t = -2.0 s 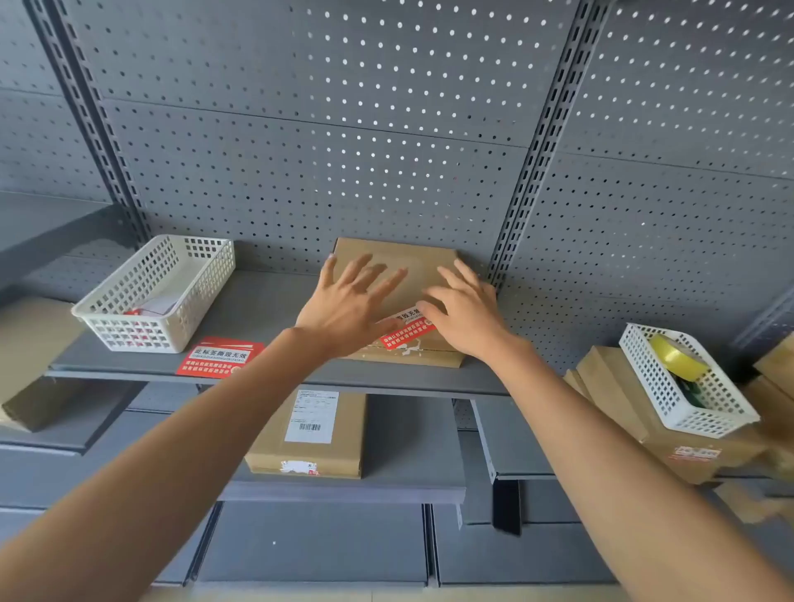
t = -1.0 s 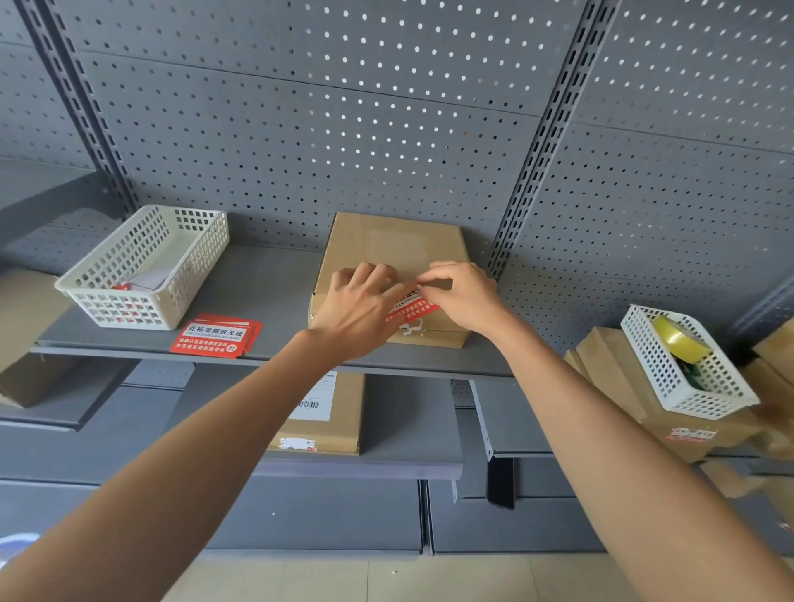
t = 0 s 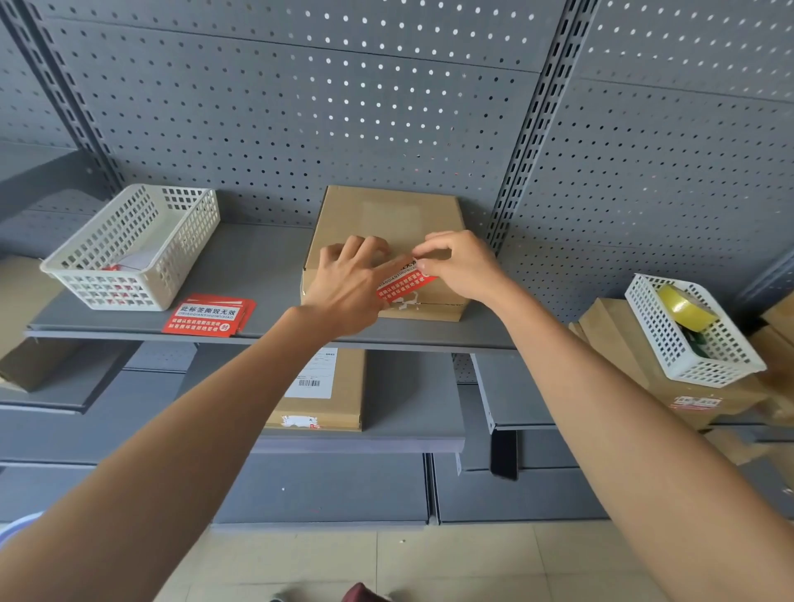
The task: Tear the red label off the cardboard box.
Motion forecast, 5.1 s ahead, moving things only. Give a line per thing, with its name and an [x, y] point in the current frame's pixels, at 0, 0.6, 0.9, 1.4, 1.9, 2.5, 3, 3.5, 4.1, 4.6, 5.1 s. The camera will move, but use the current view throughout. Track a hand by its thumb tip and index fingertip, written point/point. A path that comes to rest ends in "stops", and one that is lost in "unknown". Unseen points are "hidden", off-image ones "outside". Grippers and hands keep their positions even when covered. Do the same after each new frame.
left hand: [386, 301]/[402, 251] [384, 301]/[398, 254] [387, 301]/[399, 255] [386, 302]/[398, 256] [385, 301]/[398, 257] [389, 300]/[402, 255] [386, 302]/[399, 252] [390, 300]/[397, 257] [405, 250]/[404, 248] [408, 248]/[404, 256] [406, 255]/[401, 257]
right hand: [417, 258]/[412, 250] [416, 246]/[411, 257] [413, 249]/[410, 259] [422, 240]/[415, 242] [412, 250]/[411, 258] [420, 249]/[408, 239] [417, 254]/[410, 254] [414, 253]/[411, 256] [415, 244]/[410, 253] [414, 263]/[417, 254] [414, 261]/[420, 266]

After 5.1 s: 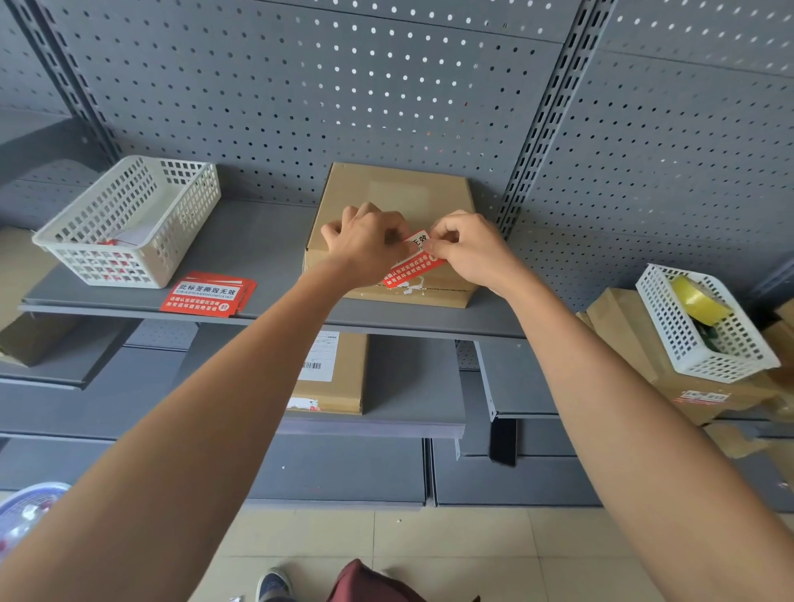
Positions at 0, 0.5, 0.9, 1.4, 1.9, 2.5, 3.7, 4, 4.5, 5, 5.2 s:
left hand: [413, 237]/[408, 240] [413, 233]/[407, 237] [408, 256]/[401, 237] [407, 244]/[400, 242] [407, 244]/[397, 241] [413, 255]/[398, 250] [406, 258]/[397, 252] [404, 264]/[398, 254] [382, 266]/[376, 264] [382, 265]/[376, 265] [382, 267]/[373, 255]
right hand: [421, 244]/[427, 249] [425, 260]/[436, 258] [429, 257]/[438, 263] [428, 256]/[439, 262] [427, 256]/[436, 262] [426, 256]/[437, 244] [409, 260]/[420, 235] [410, 262]/[414, 252] [412, 259]/[413, 249] [393, 262]/[390, 251] [390, 261]/[391, 255]

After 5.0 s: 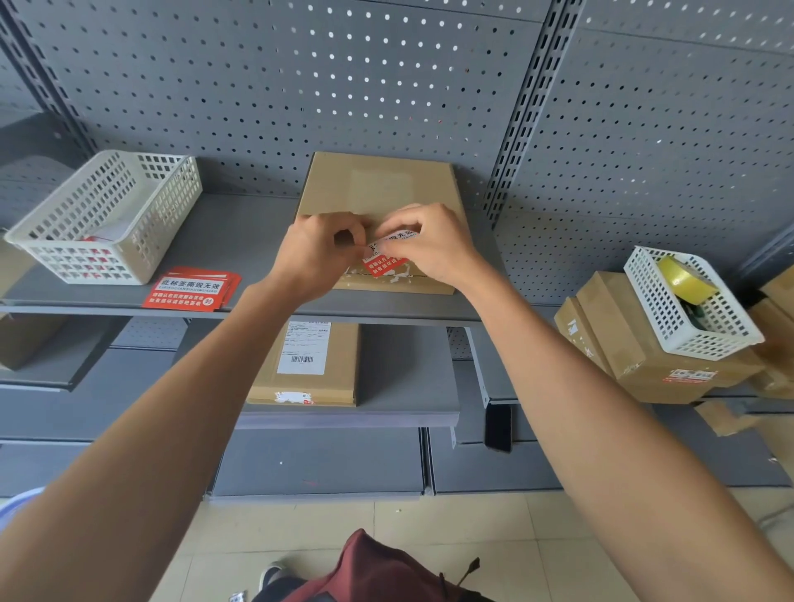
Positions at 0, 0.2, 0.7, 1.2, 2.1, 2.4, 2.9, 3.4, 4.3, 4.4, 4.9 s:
left hand: [366, 253]/[361, 253] [367, 255]/[357, 243] [362, 257]/[358, 257] [365, 255]/[360, 257] [380, 254]/[364, 243] [388, 249]/[377, 246] [386, 253]/[377, 250] [387, 250]/[375, 246] [371, 260]/[363, 247] [371, 261]/[362, 256] [372, 268]/[370, 262]
right hand: [377, 249]/[374, 238] [374, 249]/[375, 243] [373, 249]/[375, 241] [372, 251]/[375, 242] [398, 247]/[397, 238] [399, 248]/[397, 241] [398, 251]/[398, 245] [397, 248]/[396, 242] [394, 254]/[394, 247] stops

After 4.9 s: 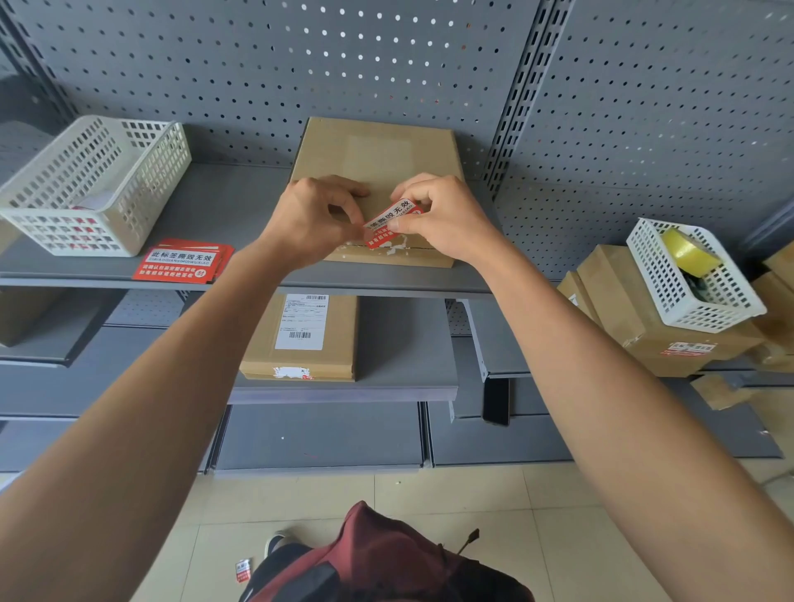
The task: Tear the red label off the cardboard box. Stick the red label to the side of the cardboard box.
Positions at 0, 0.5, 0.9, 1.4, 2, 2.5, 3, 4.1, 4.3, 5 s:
red and white label: [386, 223] [387, 224] [387, 222] [388, 223] [381, 200] [385, 181] [381, 199] [373, 249] [375, 243] [390, 161]
flat brown cardboard box: [375, 189] [375, 189] [375, 189] [375, 189] [375, 189] [375, 189] [375, 189] [376, 187] [377, 184] [387, 150]
left hand: [368, 237]/[366, 230] [368, 240]/[366, 232] [369, 239]/[365, 230] [369, 238]/[367, 229] [368, 203]/[353, 205] [367, 175]/[361, 177] [353, 181]/[352, 176] [353, 236]/[350, 236] [354, 233]/[354, 232] [358, 135]/[363, 165]
right hand: [390, 226]/[392, 220] [391, 227]/[391, 218] [390, 225]/[390, 217] [392, 225]/[390, 216] [388, 202]/[386, 196] [399, 174]/[393, 170] [408, 195]/[408, 198] [399, 247]/[394, 243] [403, 239]/[397, 237] [422, 152]/[419, 167]

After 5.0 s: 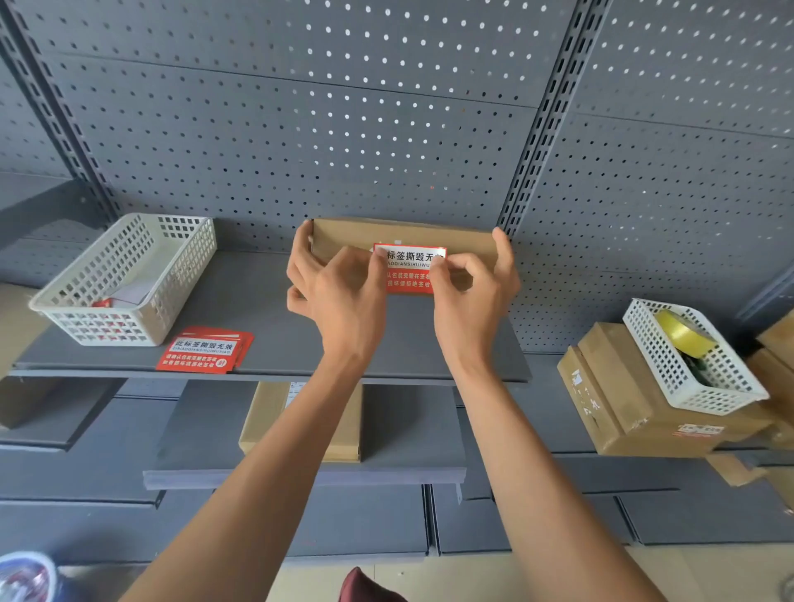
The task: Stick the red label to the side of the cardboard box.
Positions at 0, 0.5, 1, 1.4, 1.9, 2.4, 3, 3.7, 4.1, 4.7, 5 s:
red and white label: [408, 269] [407, 257] [406, 254] [406, 254] [406, 256] [407, 264] [409, 261] [408, 243] stops
left hand: [380, 249]/[384, 273] [379, 235]/[382, 264] [380, 230]/[382, 259] [380, 230]/[379, 261] [380, 233]/[378, 261] [377, 240]/[378, 267] [380, 238]/[375, 262] [392, 206]/[358, 228] [402, 206]/[351, 220] [387, 209]/[350, 220] [374, 209]/[350, 223]
right hand: [437, 261]/[433, 274] [433, 245]/[433, 265] [432, 243]/[434, 261] [433, 239]/[438, 260] [436, 239]/[441, 265] [439, 247]/[443, 271] [439, 248]/[459, 239] [416, 211]/[448, 204] [408, 210]/[447, 205] [432, 210]/[445, 206] [450, 216]/[445, 205]

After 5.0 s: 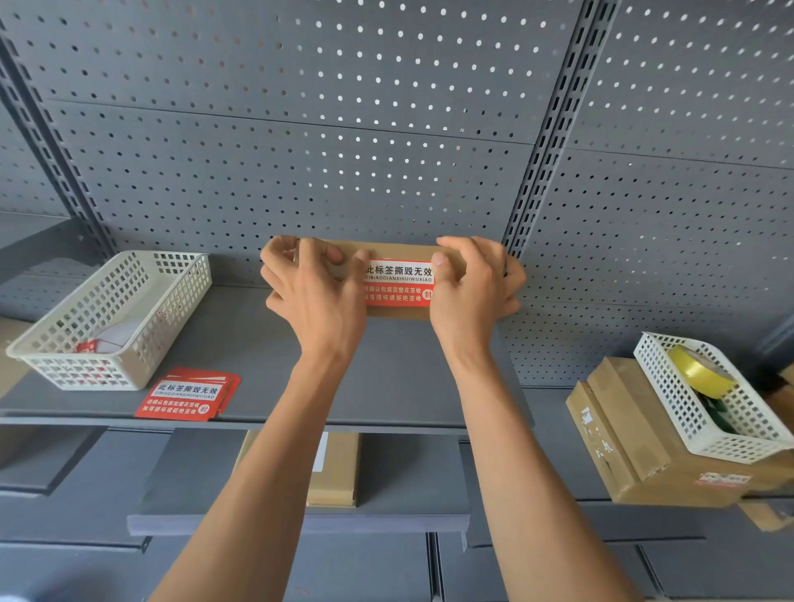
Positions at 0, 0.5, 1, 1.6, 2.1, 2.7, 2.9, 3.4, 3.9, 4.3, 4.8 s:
left hand: [362, 252]/[338, 265] [380, 252]/[337, 263] [372, 268]/[339, 264] [368, 294]/[341, 264] [399, 278]/[340, 260] [388, 318]/[338, 259] [390, 313]/[339, 261] [399, 288]/[340, 262] [379, 304]/[340, 262] [387, 297]/[344, 264] [374, 301]/[342, 263]
right hand: [443, 257]/[437, 246] [420, 250]/[437, 244] [428, 265]/[439, 233] [432, 299]/[442, 233] [410, 275]/[432, 243] [399, 283]/[431, 245] [395, 285]/[431, 249] [388, 311]/[432, 246] [417, 297]/[434, 241] [413, 293]/[432, 239] [417, 301]/[433, 241]

